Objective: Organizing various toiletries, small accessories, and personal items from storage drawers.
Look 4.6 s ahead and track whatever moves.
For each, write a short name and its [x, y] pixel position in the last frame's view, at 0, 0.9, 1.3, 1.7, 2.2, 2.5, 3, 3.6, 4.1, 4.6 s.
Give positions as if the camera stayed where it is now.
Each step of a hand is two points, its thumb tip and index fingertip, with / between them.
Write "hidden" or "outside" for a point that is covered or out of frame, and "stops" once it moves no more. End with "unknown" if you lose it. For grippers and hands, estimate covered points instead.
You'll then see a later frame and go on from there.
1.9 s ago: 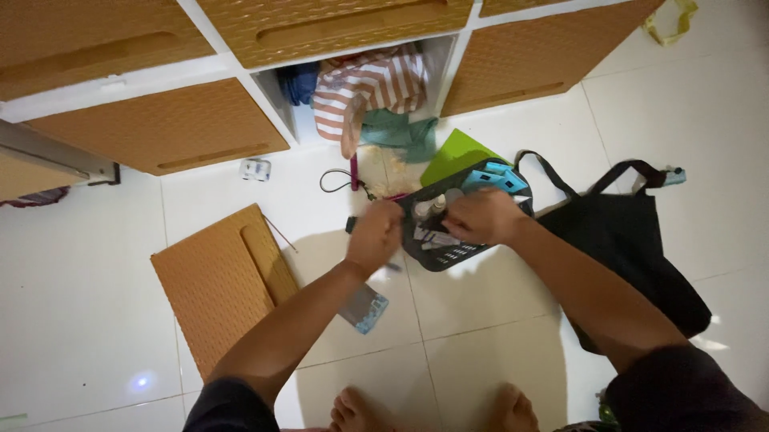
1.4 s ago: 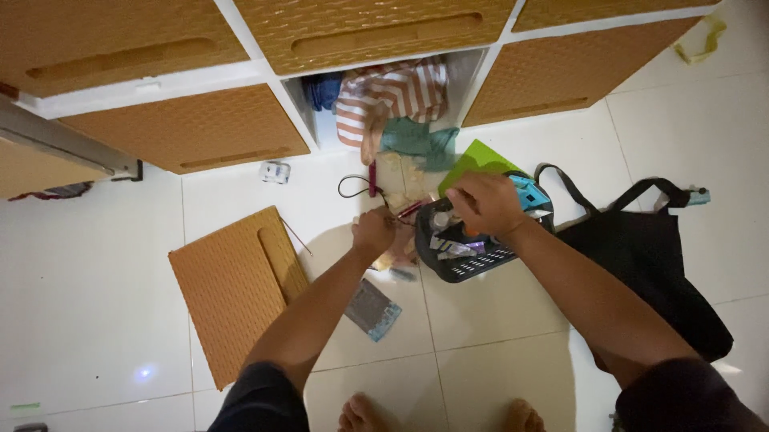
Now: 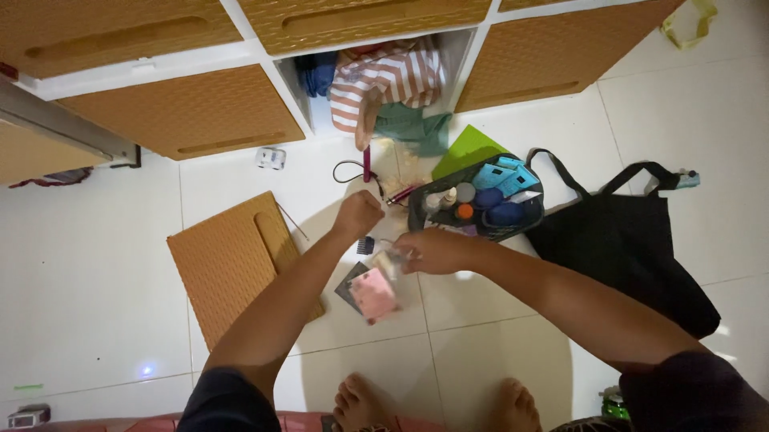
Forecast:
clear plastic bag of beige sponges: [394, 174] [394, 174] [394, 174] [394, 174] [414, 154] [411, 166] [423, 142] [451, 127] [433, 133] [465, 103]
left hand: [381, 210]/[377, 210] [393, 244]/[397, 240] [386, 249]/[401, 232] [411, 206]/[405, 189] [388, 165]/[391, 152] [391, 170]/[397, 149] [397, 145]/[391, 137] [413, 199]/[419, 173] [425, 141]/[422, 136] [399, 155]/[397, 151]
right hand: [404, 274]/[399, 259] [427, 261]/[425, 254] [425, 240]/[413, 222] [409, 189]/[397, 192] [418, 138]/[415, 134] [418, 164]/[415, 155] [422, 128]/[424, 137] [453, 112]/[448, 108] [428, 113]/[426, 124] [456, 100]/[456, 94]

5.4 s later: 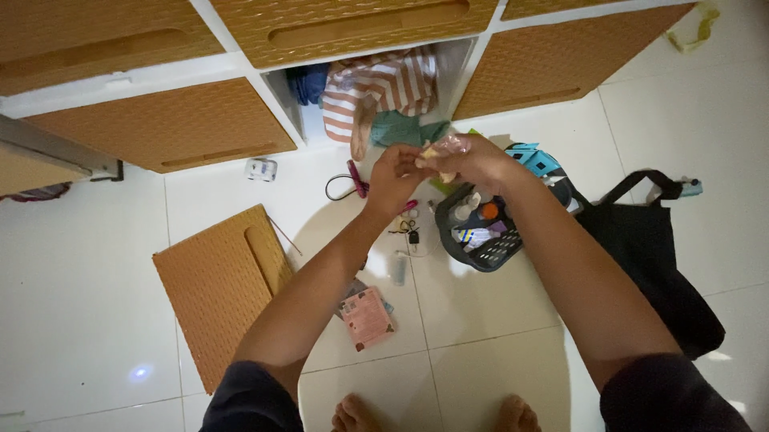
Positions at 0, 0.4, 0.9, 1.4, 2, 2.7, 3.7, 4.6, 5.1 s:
clear plastic bag of beige sponges: [442, 154] [458, 160] [445, 191] [447, 185] [495, 228] [476, 240] stops
keys with black fob: [410, 234] [410, 234] [410, 234] [409, 211] [424, 212] [423, 217] [435, 205] hidden hidden
short white cable: [410, 254] [410, 254] [410, 254] [410, 254] [410, 254] [410, 254] [410, 254] [442, 205] [473, 157]
left hand: [430, 172]/[420, 155] [400, 249]/[396, 219] [400, 212]/[391, 188] [419, 163]/[419, 161] [421, 215]/[405, 214] [408, 230]/[413, 209] [422, 205]/[429, 199] [401, 232]/[400, 230] [447, 153]/[456, 157]
right hand: [422, 164]/[427, 157] [441, 167]/[441, 158] [437, 202]/[429, 178] [431, 195]/[433, 186] [473, 227]/[473, 226] [484, 228]/[481, 225] [450, 199]/[445, 191] [524, 193]/[518, 204] [468, 178]/[462, 145]

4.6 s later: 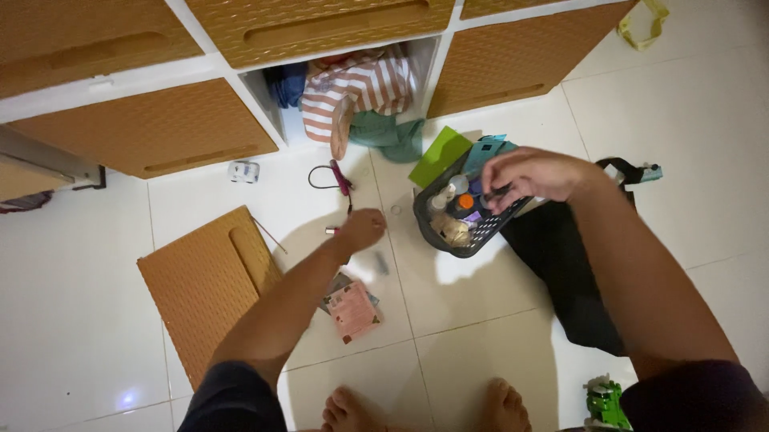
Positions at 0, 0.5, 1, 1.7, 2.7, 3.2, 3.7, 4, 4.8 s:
short white cable: [416, 193] [438, 147] [464, 213] [475, 213] stops
short black cable: [324, 178] [324, 178] [324, 178] [324, 178] [324, 178] [318, 177] [345, 194] [377, 156] [471, 179]
left hand: [382, 229]/[381, 227] [416, 146]/[425, 150] [450, 218]/[461, 217] [391, 233]/[401, 221] [376, 145]/[376, 138] [325, 215]/[324, 180] [343, 190]/[342, 197] [356, 157]/[360, 161] [402, 179]/[408, 171]
right hand: [492, 182]/[487, 192] [438, 170]/[432, 139] [505, 218]/[468, 199] [454, 188]/[456, 190] [465, 168]/[464, 190] [463, 156]/[458, 161] [464, 150]/[459, 155] [444, 162]/[440, 159] [465, 187]/[490, 171]

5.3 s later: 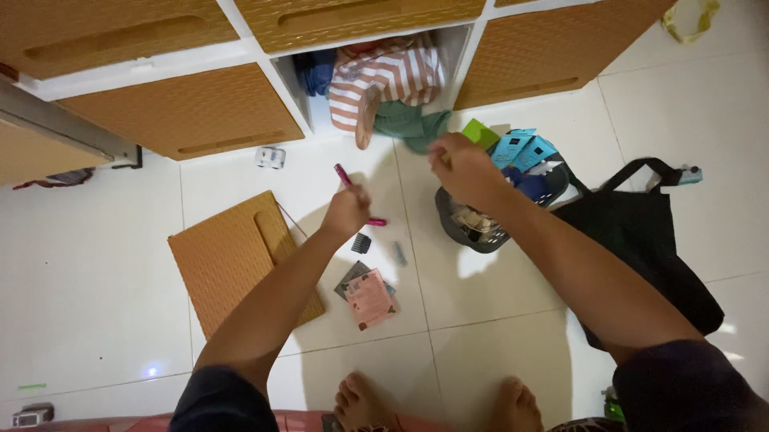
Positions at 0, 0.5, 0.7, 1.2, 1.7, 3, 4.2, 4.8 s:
dark plastic toiletry basket: [501, 198] [501, 198] [501, 198] [501, 198] [501, 198] [501, 198] [483, 160] outside
black clipper comb attachment: [361, 244] [390, 212] [425, 156] hidden hidden hidden hidden hidden
left hand: [364, 203]/[364, 202] [401, 213]/[389, 220] [441, 169]/[429, 157] [367, 210]/[369, 208] [376, 202]/[381, 190] [403, 244]/[415, 237] [421, 177]/[406, 167] outside
right hand: [433, 157]/[433, 149] [423, 167]/[423, 159] [431, 143]/[431, 147] [486, 153]/[484, 160] [472, 136]/[472, 137] [458, 171]/[455, 169] [541, 130]/[535, 139] outside

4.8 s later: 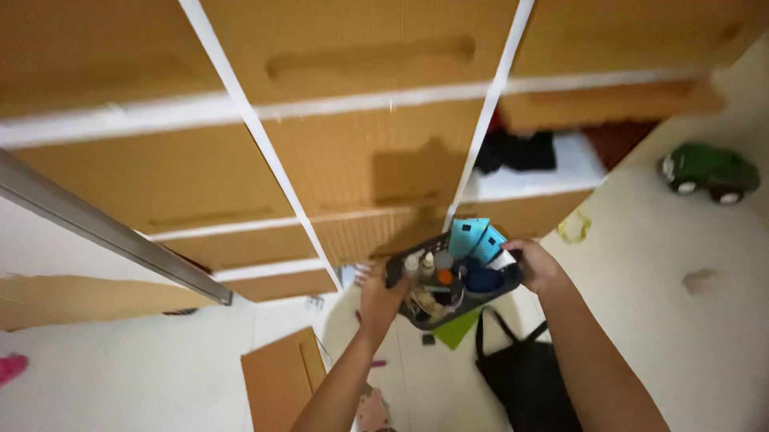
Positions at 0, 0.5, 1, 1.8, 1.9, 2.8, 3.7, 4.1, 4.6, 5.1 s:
dark plastic toiletry basket: [454, 278] [579, 234] hidden outside outside hidden hidden hidden hidden hidden
left hand: [411, 274]/[394, 254] [447, 245]/[444, 223] outside outside [521, 3]/[455, 8] outside/[591, 2] outside outside unknown
right hand: [505, 244]/[496, 245] [619, 121]/[582, 139] outside outside outside outside outside outside outside unknown

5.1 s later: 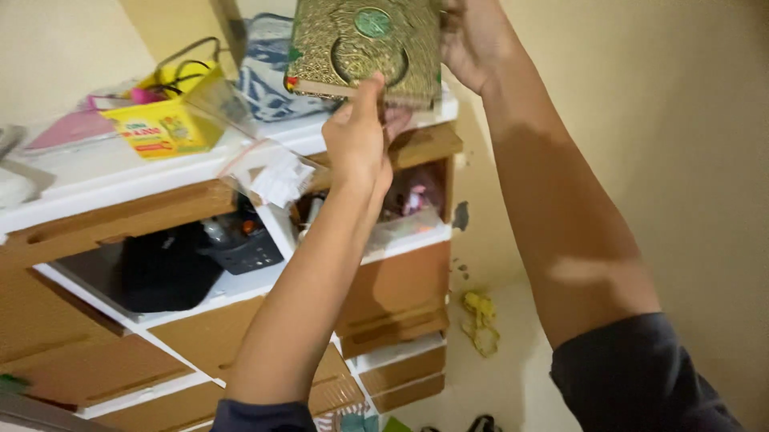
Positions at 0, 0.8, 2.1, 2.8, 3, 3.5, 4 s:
green and gold book: [368, 36] [308, 55] hidden hidden hidden hidden hidden
right hand: outside/[441, 4] [337, 71]/[336, 43] unknown

